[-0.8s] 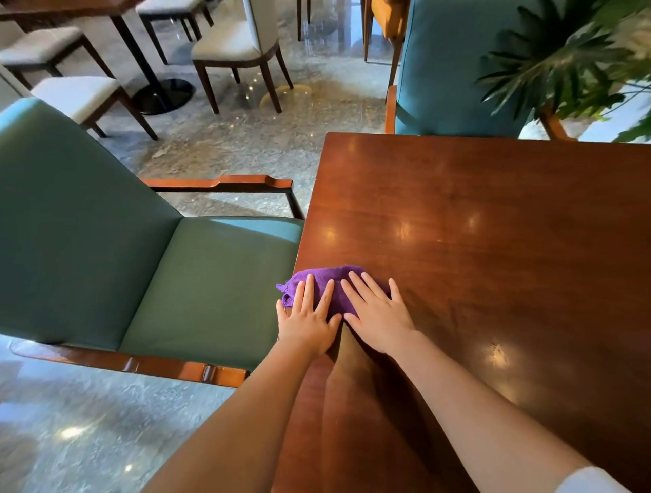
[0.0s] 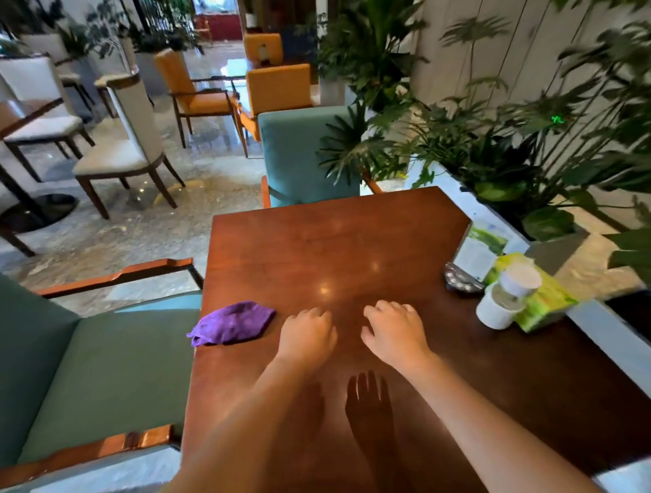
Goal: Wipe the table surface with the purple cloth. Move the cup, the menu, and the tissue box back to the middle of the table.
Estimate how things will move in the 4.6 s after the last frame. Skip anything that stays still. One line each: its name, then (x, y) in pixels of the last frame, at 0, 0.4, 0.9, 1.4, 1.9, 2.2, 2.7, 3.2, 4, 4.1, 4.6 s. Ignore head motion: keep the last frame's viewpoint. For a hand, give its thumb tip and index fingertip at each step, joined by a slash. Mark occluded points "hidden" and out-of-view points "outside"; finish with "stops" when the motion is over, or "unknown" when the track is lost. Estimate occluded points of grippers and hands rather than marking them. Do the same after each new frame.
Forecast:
white lidded cup: (508, 296) (508, 296) (508, 296) (505, 292) (435, 284) (373, 277) (335, 274) stops
acrylic menu stand with black base: (473, 260) (473, 260) (473, 260) (473, 260) (473, 260) (473, 260) (473, 260) (473, 260) (475, 256) (475, 256) (437, 260)
left hand: (337, 319)/(329, 321) (441, 323)/(434, 318) (433, 345)/(410, 322) (423, 356)/(397, 333) stops
right hand: (366, 319)/(368, 311) (490, 300)/(487, 292) (510, 298)/(506, 268) (503, 301)/(496, 273) (435, 293)/(427, 267) (371, 282)/(359, 261) (332, 278)/(317, 259) (342, 280)/(328, 261) (496, 236)/(483, 213) (504, 233)/(487, 222) (454, 233)/(441, 227)

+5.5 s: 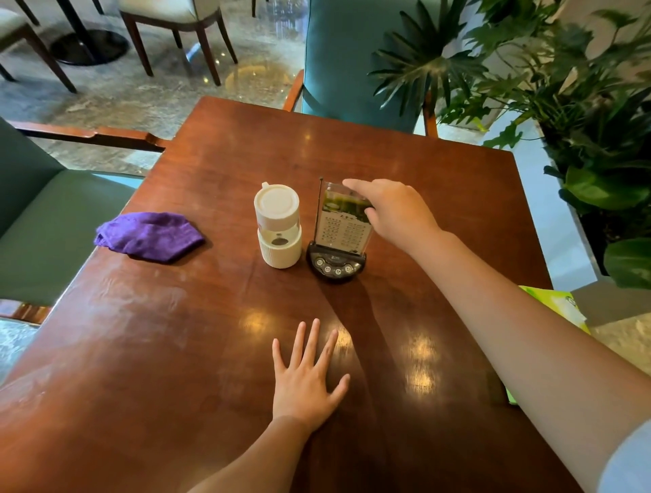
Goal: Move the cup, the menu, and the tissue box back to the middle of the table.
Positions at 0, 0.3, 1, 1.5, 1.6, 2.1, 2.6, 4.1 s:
green tissue pack: (549, 320) (549, 320) (549, 320) (549, 320) (549, 320) (521, 338) (459, 305) (417, 272)
right hand: (368, 206)/(346, 175) (363, 204)/(344, 181) (367, 229)/(357, 184) (497, 326)/(527, 281) (510, 343)/(554, 299) (487, 352)/(502, 296) (450, 322)/(447, 271) (415, 320)/(415, 283)

